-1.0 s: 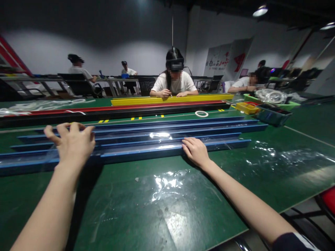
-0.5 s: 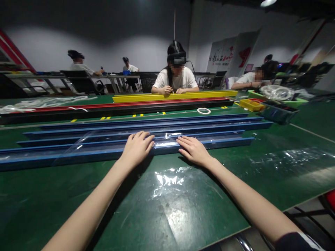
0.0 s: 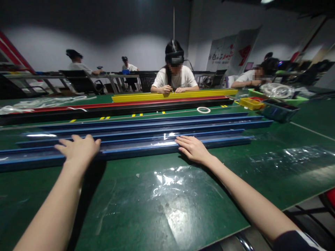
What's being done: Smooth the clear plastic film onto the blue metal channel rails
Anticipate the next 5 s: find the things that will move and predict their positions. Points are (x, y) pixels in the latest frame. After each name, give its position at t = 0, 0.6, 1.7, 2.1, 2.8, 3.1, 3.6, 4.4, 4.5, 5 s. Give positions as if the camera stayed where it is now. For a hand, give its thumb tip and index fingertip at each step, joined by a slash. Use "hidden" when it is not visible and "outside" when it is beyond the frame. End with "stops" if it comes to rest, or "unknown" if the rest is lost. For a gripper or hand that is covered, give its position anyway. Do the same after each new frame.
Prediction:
blue metal channel rail: (128, 150) (128, 150) (125, 153) (125, 152) (120, 151) (116, 151) (113, 150) (112, 149) (115, 149) (118, 150)
clear plastic film strip: (131, 144) (131, 146) (127, 149) (129, 148) (124, 147) (121, 147) (118, 146) (117, 146) (119, 146) (122, 146)
left hand: (103, 137)/(92, 140) (163, 151)/(164, 140) (164, 153)/(168, 145) (164, 153)/(167, 146) (162, 151)/(164, 143) (162, 151)/(168, 145) (160, 149)/(158, 143) (163, 151)/(164, 144) (163, 151)/(165, 143) (181, 152)/(185, 144)
right hand: (180, 149)/(174, 142) (188, 149)/(183, 134) (175, 151)/(174, 135) (188, 150)/(184, 131) (188, 147)/(184, 135) (184, 147)/(181, 135) (190, 148)/(191, 139) (205, 146)/(201, 132) (205, 146)/(201, 133) (190, 148)/(188, 135)

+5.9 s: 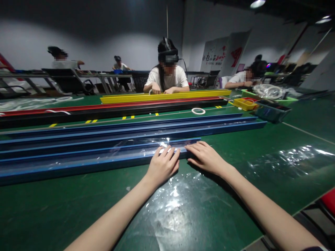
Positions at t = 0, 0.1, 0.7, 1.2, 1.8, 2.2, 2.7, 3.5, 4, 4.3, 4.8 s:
left hand: (178, 160)/(180, 151) (177, 160)/(179, 150) (176, 158)/(177, 148) (175, 157)/(176, 150) (172, 156)/(173, 150) (172, 156)/(173, 150) (172, 155)/(170, 154) stops
right hand: (190, 160)/(185, 149) (192, 157)/(188, 148) (198, 152)/(194, 151) (210, 149)/(206, 142) (205, 152)/(201, 146) (204, 151)/(197, 148) (203, 150)/(198, 148) (200, 154)/(197, 147) (200, 155)/(197, 148) stops

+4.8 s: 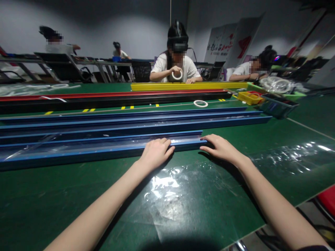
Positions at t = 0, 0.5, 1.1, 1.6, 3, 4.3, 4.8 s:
blue metal channel rail: (99, 150) (98, 151) (86, 152) (85, 150) (106, 149) (109, 149) (121, 147)
clear plastic film strip: (100, 146) (99, 147) (86, 148) (85, 147) (106, 145) (109, 146) (121, 144)
right hand: (201, 148)/(200, 141) (203, 144)/(204, 143) (185, 148)/(184, 146) (196, 145)/(195, 145) (216, 142)/(215, 141) (194, 143)/(193, 143) (216, 140)/(216, 139)

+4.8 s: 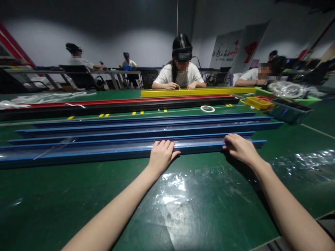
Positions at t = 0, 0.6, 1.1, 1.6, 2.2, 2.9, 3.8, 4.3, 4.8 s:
blue metal channel rail: (133, 150) (138, 150) (138, 150) (137, 151) (140, 150) (153, 149) (158, 149) stops
clear plastic film strip: (133, 147) (138, 148) (138, 148) (137, 148) (140, 147) (153, 146) (158, 146) stops
right hand: (224, 145)/(224, 145) (230, 145)/(230, 144) (220, 148)/(222, 144) (191, 149)/(191, 147) (191, 148)/(192, 149) (221, 145)/(221, 146) (226, 145)/(225, 145) (217, 147)/(218, 145) (197, 148)/(197, 148)

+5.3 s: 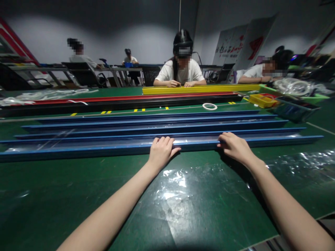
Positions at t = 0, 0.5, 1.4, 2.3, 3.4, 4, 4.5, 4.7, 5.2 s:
blue metal channel rail: (167, 145) (173, 145) (173, 145) (171, 144) (180, 145) (201, 141) stops
clear plastic film strip: (167, 142) (173, 142) (173, 142) (171, 142) (180, 142) (201, 139) stops
right hand: (220, 144)/(219, 144) (230, 143)/(230, 143) (230, 144)/(231, 144) (225, 145)/(223, 143) (203, 145)/(203, 146) (227, 143)/(226, 143) (209, 144)/(213, 143) (203, 144)/(204, 143) (202, 144)/(202, 145)

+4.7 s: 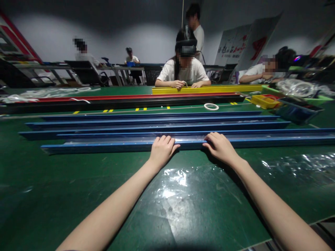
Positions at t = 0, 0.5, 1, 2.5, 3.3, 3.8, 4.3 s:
blue metal channel rail: (202, 142) (202, 142) (202, 142) (203, 142) (210, 141) (228, 139) (228, 139)
clear plastic film strip: (202, 139) (202, 139) (202, 139) (203, 139) (210, 139) (226, 137) (226, 137)
right hand: (204, 144)/(205, 143) (203, 144)/(203, 144) (203, 144)/(204, 145) (204, 144)/(204, 146) (201, 144)/(201, 144) (222, 142)/(222, 141) (204, 144)/(205, 141)

